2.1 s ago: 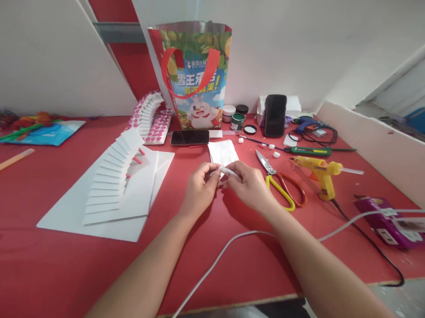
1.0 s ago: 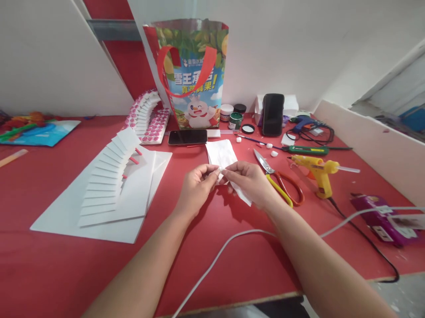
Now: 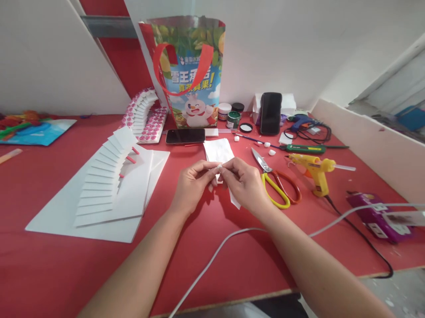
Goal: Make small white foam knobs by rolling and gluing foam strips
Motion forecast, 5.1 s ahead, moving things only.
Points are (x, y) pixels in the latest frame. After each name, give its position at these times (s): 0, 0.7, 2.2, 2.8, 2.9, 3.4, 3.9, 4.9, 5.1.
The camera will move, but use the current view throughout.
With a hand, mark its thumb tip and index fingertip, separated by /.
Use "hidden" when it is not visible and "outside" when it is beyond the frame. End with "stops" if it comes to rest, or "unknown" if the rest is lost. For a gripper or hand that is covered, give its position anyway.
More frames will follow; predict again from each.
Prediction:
right hand: (221, 169)/(222, 176) (219, 173)/(224, 176) (221, 167)/(223, 177) (220, 169)/(222, 176) (221, 169)/(222, 174) (219, 169)/(223, 178) (223, 166)/(223, 174) (223, 171)/(226, 175) (228, 155)/(225, 163)

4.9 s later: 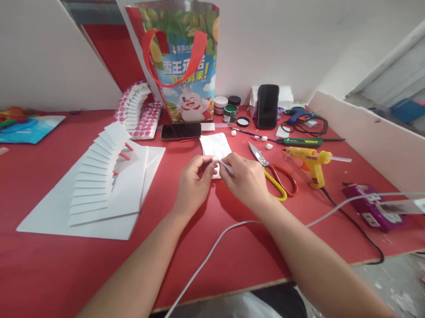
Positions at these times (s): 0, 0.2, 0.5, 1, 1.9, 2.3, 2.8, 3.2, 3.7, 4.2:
white foam strip: (220, 163) (224, 164) (228, 169) (220, 162) (219, 163) (222, 162) (220, 162) (221, 163) (225, 169) (214, 160)
right hand: (220, 165)/(223, 170) (224, 149)/(222, 157) (224, 155)/(215, 158) (218, 163)/(222, 172) (217, 162)/(220, 171) (216, 164)/(224, 167) (217, 163)/(218, 171) (218, 164)/(222, 173) (222, 151)/(217, 164) (216, 162)/(212, 168)

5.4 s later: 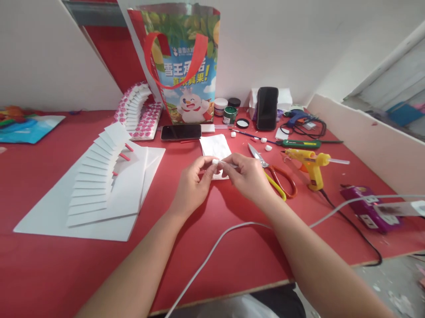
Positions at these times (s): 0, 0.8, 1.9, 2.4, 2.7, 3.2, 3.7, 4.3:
right hand: (218, 164)/(221, 171) (221, 165)/(221, 173) (221, 165)/(214, 166) (220, 166)/(217, 175) (223, 165)/(219, 171) (221, 166)/(220, 173) (225, 153)/(215, 161) (219, 162)/(220, 177)

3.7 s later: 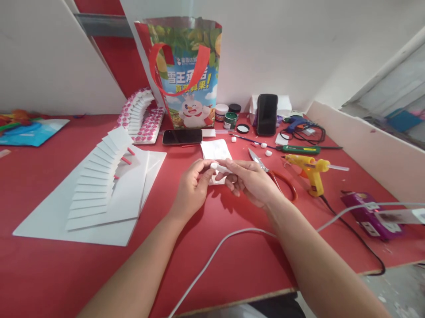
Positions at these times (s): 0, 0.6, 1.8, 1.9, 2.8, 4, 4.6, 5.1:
left hand: (214, 168)/(219, 167) (217, 168)/(218, 167) (217, 170)/(223, 165) (217, 170)/(221, 168) (220, 172)/(221, 169) (223, 172)/(223, 171) (223, 173)/(222, 174) (214, 166)/(212, 167)
right hand: (225, 159)/(215, 166) (219, 167)/(220, 183) (225, 170)/(221, 179) (226, 172)/(221, 180) (222, 174)/(222, 184) (221, 167)/(223, 171) (223, 166)/(224, 173) (305, 185)/(323, 206)

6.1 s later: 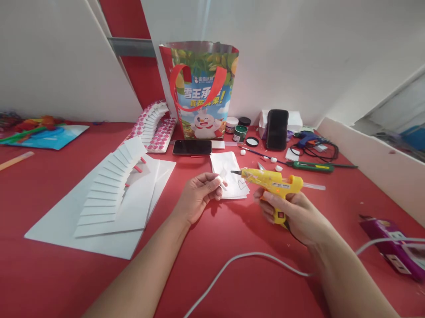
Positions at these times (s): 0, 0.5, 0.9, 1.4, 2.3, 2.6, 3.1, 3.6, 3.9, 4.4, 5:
yellow hot glue gun: (276, 185) (268, 192) (267, 192) (269, 191) (267, 192) (269, 191) (267, 193) (269, 192) stops
left hand: (223, 180)/(220, 180) (226, 183)/(221, 182) (228, 184)/(222, 182) stops
right hand: (264, 192)/(257, 197) (256, 198)/(255, 204) (254, 199)/(256, 207) (256, 196)/(264, 210) (254, 197)/(250, 199) (256, 196)/(263, 210) (254, 199)/(249, 202) (255, 198)/(253, 205) (257, 196)/(258, 204) (257, 197)/(254, 202) (256, 196)/(261, 208)

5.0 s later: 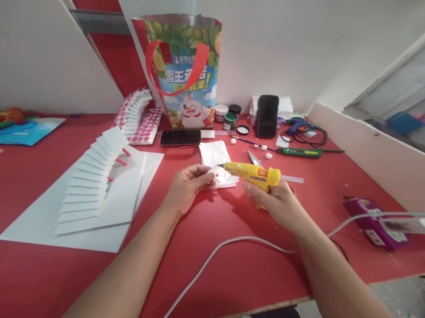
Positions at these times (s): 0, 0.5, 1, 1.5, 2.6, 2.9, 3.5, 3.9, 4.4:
yellow hot glue gun: (257, 176) (258, 174) (312, 173) (281, 181) (278, 167) (278, 170) stops
right hand: (243, 182)/(249, 194) (246, 181)/(257, 197) (289, 176)/(292, 185) (277, 190)/(285, 190) (262, 171)/(275, 181) (275, 193)/(288, 192) (224, 172)/(221, 170) (224, 172)/(222, 172) (223, 173)/(221, 175)

